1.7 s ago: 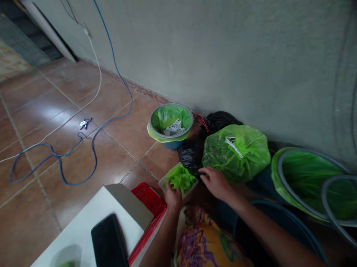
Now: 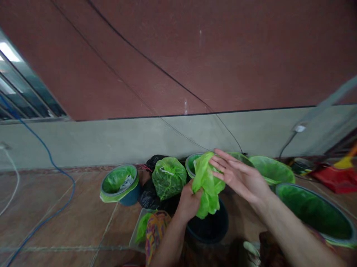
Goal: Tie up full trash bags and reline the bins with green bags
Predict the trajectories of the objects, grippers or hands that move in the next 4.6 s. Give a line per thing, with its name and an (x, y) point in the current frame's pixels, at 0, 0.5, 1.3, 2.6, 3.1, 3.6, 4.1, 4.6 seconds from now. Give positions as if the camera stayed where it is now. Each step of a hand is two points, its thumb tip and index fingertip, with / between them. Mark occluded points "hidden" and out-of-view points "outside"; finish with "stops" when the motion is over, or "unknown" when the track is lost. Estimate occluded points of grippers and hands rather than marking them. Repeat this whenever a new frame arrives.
empty green bin liner: (208, 185) (212, 217) (200, 219) (209, 206) (225, 220) (229, 223) (226, 219) (208, 212)
left hand: (206, 190)/(205, 181) (208, 197)/(204, 192) (192, 196)/(190, 194) (169, 198)/(168, 196) (200, 215)/(185, 195) (166, 196)/(165, 197) (162, 191)/(159, 194) (151, 173)/(150, 177)
right hand: (226, 158)/(214, 151) (221, 200)/(217, 186) (224, 213)/(215, 219) (228, 218)/(222, 214) (242, 208)/(237, 205) (272, 198)/(273, 194) (288, 175)/(290, 176) (239, 216)/(236, 217)

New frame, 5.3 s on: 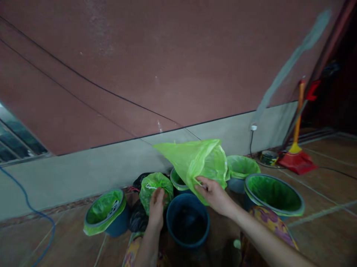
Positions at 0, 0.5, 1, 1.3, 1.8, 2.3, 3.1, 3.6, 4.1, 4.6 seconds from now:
empty green bin liner: (198, 163) (201, 188) (191, 232) (196, 239) (192, 227) (196, 240) (200, 248) (192, 243) (201, 255) (196, 243)
left hand: (164, 190)/(162, 189) (178, 202)/(173, 193) (162, 199)/(164, 192) (165, 203)/(169, 193) (161, 210)/(165, 200) (171, 211)/(173, 206) (168, 213)/(172, 204) (157, 219)/(159, 204) (171, 214)/(174, 202) (161, 216)/(164, 213)
right hand: (193, 186)/(191, 184) (172, 203)/(168, 185) (189, 196)/(186, 184) (189, 193)/(186, 193) (204, 199)/(200, 184) (194, 198)/(188, 196) (186, 201)/(182, 202) (208, 193)/(204, 191) (190, 203)/(184, 200) (206, 205)/(200, 191)

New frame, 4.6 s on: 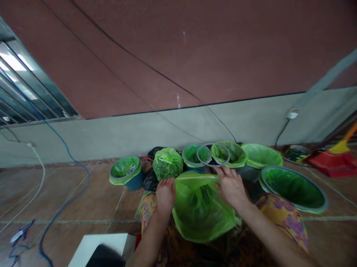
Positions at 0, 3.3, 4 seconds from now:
empty green bin liner: (202, 208) (200, 198) (196, 196)
left hand: (172, 181)/(175, 180) (182, 190)/(185, 192) (175, 177)/(177, 178)
right hand: (216, 181)/(213, 168) (189, 180)/(189, 183) (202, 171)/(202, 174)

